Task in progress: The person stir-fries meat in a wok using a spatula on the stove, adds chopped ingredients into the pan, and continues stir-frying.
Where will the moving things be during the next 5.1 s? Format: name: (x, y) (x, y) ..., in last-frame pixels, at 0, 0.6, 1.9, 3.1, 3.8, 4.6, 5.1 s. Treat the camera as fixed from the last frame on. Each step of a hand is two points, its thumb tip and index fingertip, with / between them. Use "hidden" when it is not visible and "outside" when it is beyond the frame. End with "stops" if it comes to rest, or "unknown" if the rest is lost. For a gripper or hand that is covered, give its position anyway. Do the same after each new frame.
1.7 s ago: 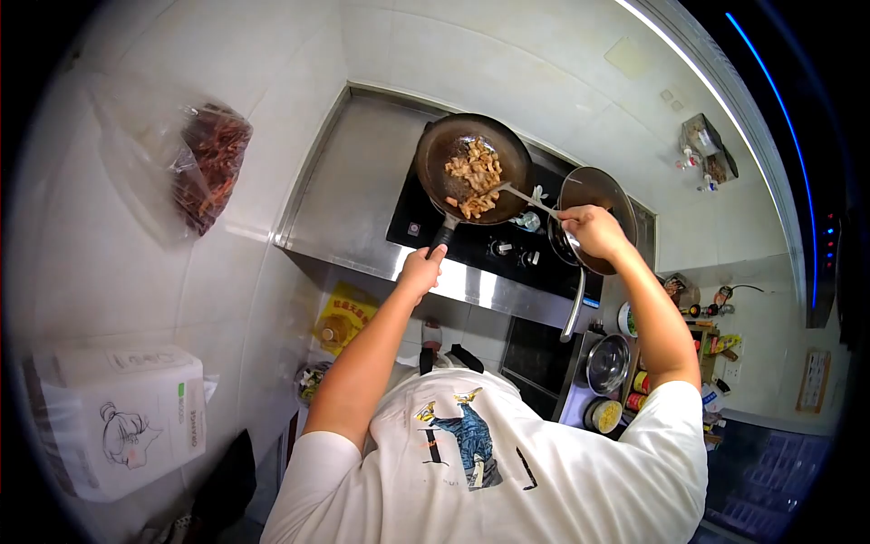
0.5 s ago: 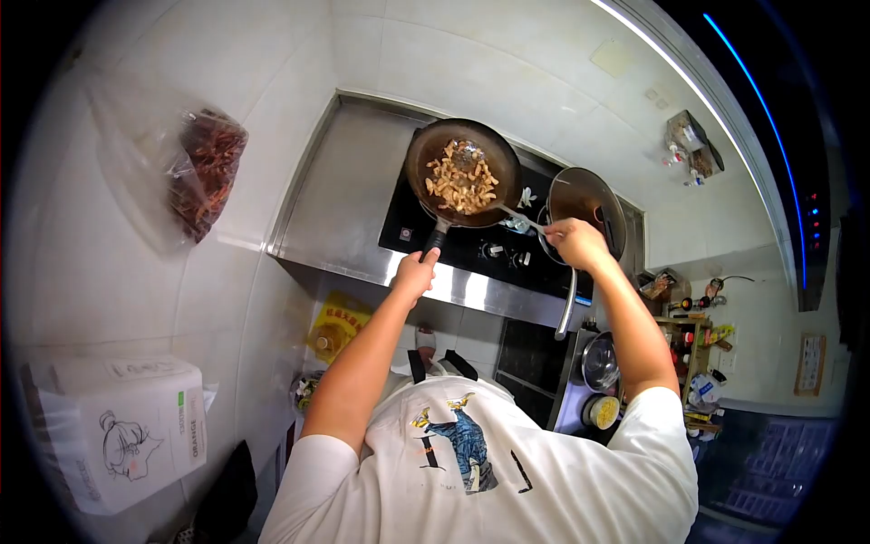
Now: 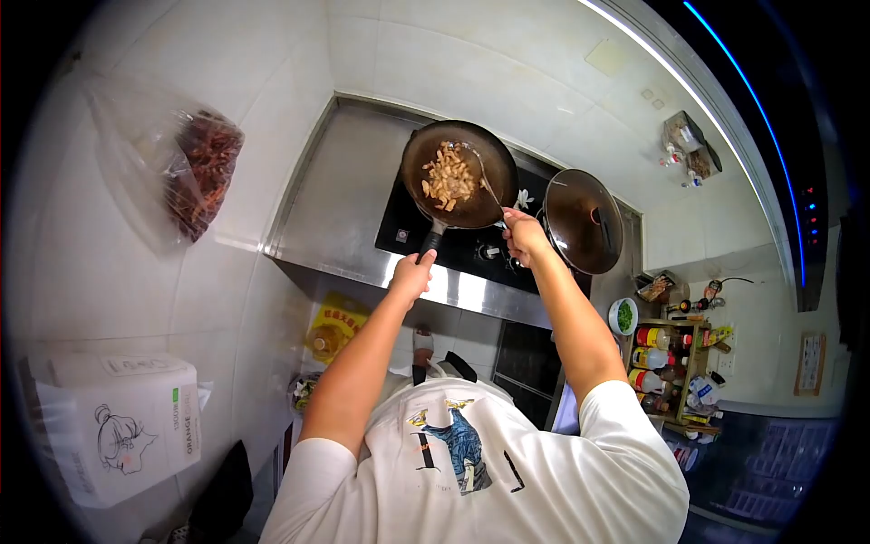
metal spatula: (489, 189) (476, 191) (494, 224) (498, 201) (486, 205) (480, 185) (489, 196)
right hand: (508, 213)/(502, 209) (492, 205)/(489, 198) (524, 244)/(524, 250) (522, 226)/(523, 221) (513, 229)/(516, 222) (498, 202)/(501, 198) (508, 214)/(511, 208)

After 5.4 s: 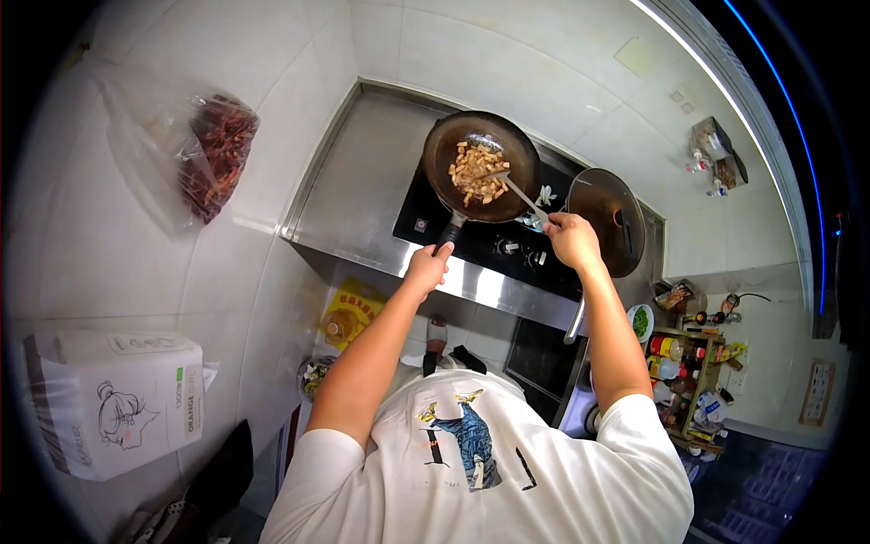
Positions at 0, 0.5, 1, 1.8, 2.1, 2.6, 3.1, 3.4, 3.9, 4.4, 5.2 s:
metal spatula: (523, 197) (521, 202) (528, 209) (515, 185) (515, 190) (518, 218) (530, 225) (552, 215) (544, 217) (535, 223) (530, 222)
left hand: (451, 243)/(450, 257) (452, 244)/(450, 258) (453, 243)/(450, 258) (453, 244)/(451, 259) (452, 243)/(449, 258) (397, 270)/(407, 284) (362, 389)/(367, 400) (377, 371)/(381, 381) (373, 383)/(375, 390) (376, 379)/(377, 385) (375, 376)/(376, 383)
right hand: (547, 224)/(550, 219) (547, 231)/(551, 224) (555, 237)/(558, 230) (531, 207)/(533, 202) (534, 215)/(536, 207) (553, 246)/(553, 231) (559, 252)/(557, 237) (578, 246)/(577, 232) (567, 247)/(567, 235) (562, 252)/(561, 241) (555, 252)/(556, 241)

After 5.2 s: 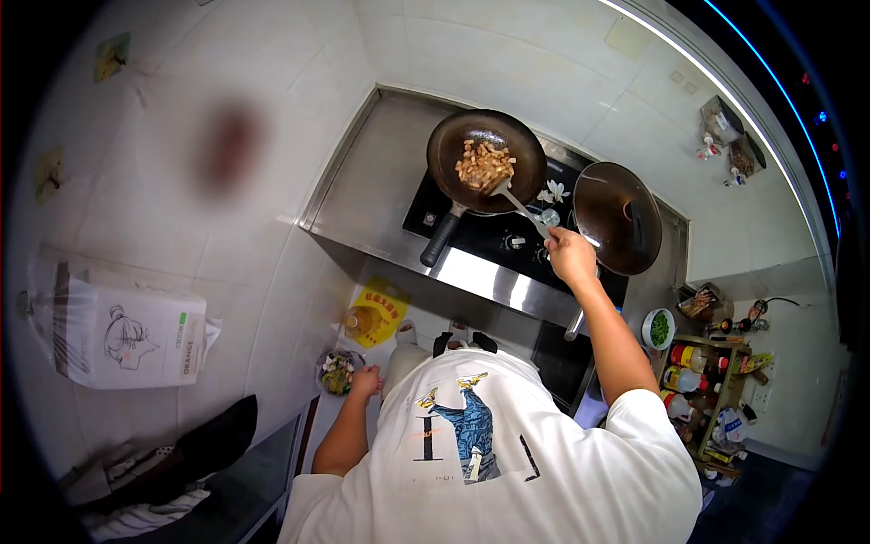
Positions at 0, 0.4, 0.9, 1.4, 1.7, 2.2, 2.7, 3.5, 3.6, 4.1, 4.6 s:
metal spatula: (522, 208) (532, 207) (515, 199) (525, 200) (529, 190) (512, 167) (504, 186) (520, 211) stops
left hand: (378, 363)/(380, 371) (379, 362)/(381, 369) (380, 359)/(381, 365) (383, 370)/(383, 376) (381, 367)/(383, 373) (359, 381)/(362, 387) (321, 383)/(323, 391) (346, 369)/(340, 375) (358, 369)/(355, 377) (413, 428)/(405, 427) (450, 424)/(445, 423)
right hand: (550, 240)/(552, 229) (562, 240)/(564, 231) (537, 226)/(539, 218) (545, 228)/(551, 221) (544, 217)/(548, 213) (517, 189)/(523, 188) (503, 211)/(513, 207) (527, 280)/(542, 276) (508, 322)/(514, 317) (478, 494)/(476, 494) outside

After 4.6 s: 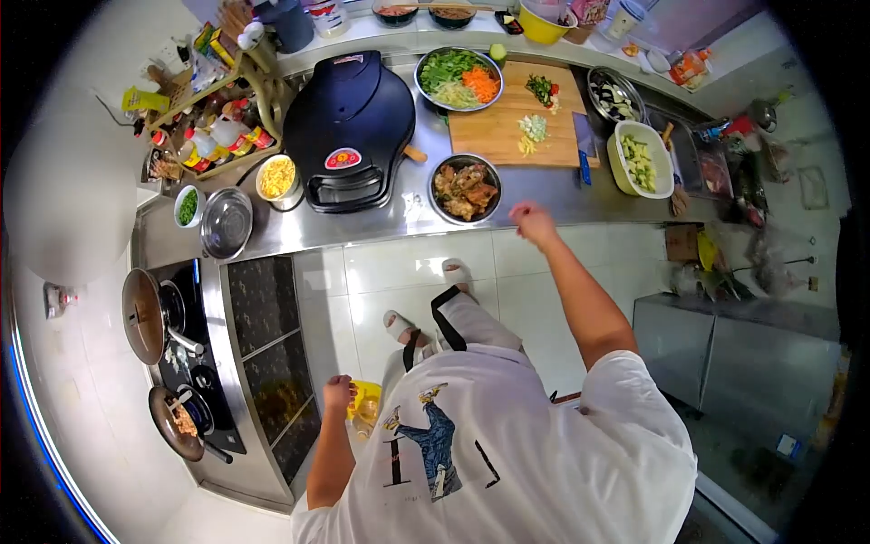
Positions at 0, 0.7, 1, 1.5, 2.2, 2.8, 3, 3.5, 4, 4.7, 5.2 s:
handful of yellow ginger strips: (526, 146) (526, 146) (522, 140) (526, 143) (529, 145) (518, 144) (517, 144) (512, 153) (508, 163) (522, 173) (512, 177)
left hand: (345, 376)/(350, 378) (446, 316)/(447, 320) (446, 301)/(447, 305) (512, 156)/(520, 163) (520, 133)/(529, 136) (515, 134)/(525, 136) (512, 135)/(522, 135) (508, 139)/(518, 140) (503, 147)/(512, 150) (517, 158)/(527, 161) (506, 161)/(517, 166)
right hand: (513, 210)/(512, 212) (516, 146)/(528, 133) (520, 144)/(525, 135) (527, 144)/(527, 139) (532, 144)/(529, 138) (529, 143)/(522, 129) (530, 134)/(525, 126) (548, 132)/(545, 132) (525, 145)/(529, 143) (538, 155)/(536, 153) (531, 157)/(535, 156)

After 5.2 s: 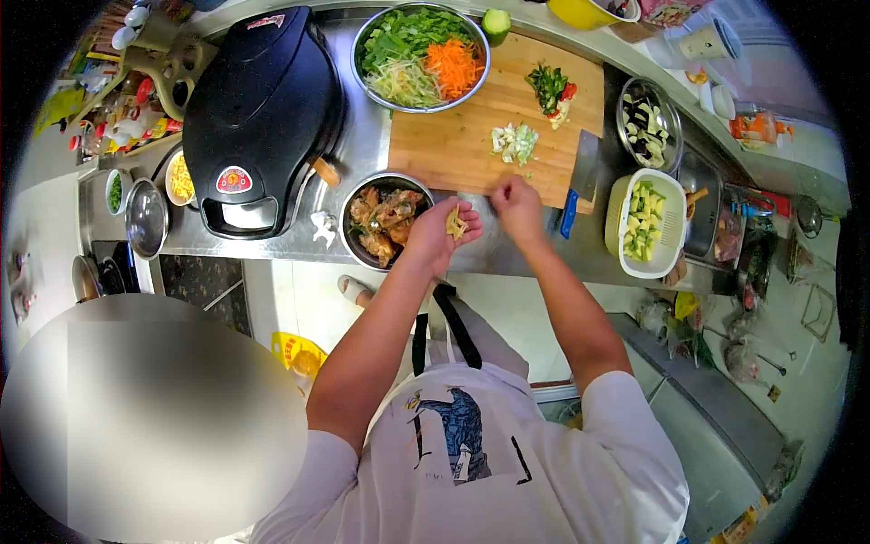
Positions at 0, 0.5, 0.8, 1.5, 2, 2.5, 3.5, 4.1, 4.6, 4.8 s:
handful of yellow ginger strips: (455, 223) (420, 238) (348, 298) (281, 419) (274, 425) (195, 405) (135, 381) stops
left hand: (452, 199)/(467, 208) (401, 226)/(420, 232) (303, 315)/(319, 318) (246, 452)/(250, 447) (241, 455)/(240, 448) (166, 437)/(164, 431) (113, 425)/(111, 419) (125, 438)/(128, 432) (264, 434)/(265, 431) (321, 439)/(325, 435)
right hand: (496, 191)/(502, 189) (436, 242)/(433, 240) (332, 324)/(343, 320) (211, 421)/(214, 416) (177, 415)/(183, 411) (146, 384)/(148, 378) (144, 377)/(147, 372) (152, 395)/(155, 392) (177, 426)/(179, 416) (184, 413)/(188, 401)

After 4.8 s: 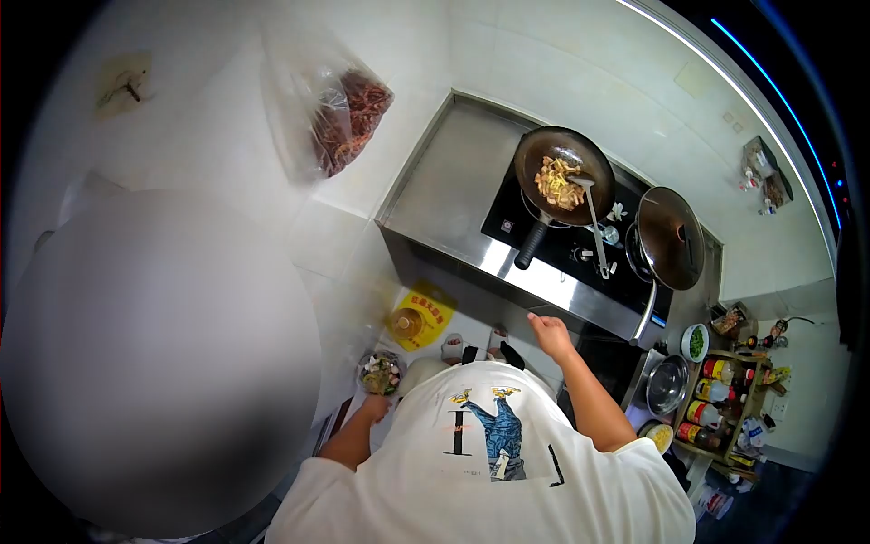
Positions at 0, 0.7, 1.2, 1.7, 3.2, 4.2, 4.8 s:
left hand: (386, 407)/(387, 409) (403, 342)/(405, 349) (397, 365)/(397, 374) (399, 363)/(400, 371) (484, 397)/(476, 395) (483, 413)/(473, 413) (481, 409)/(472, 404)
right hand: (530, 317)/(537, 334) (550, 357)/(549, 359) (555, 357)/(557, 367) (548, 363)/(551, 366) (508, 492)/(494, 498) (506, 501)/(496, 505) (512, 502)/(503, 506)

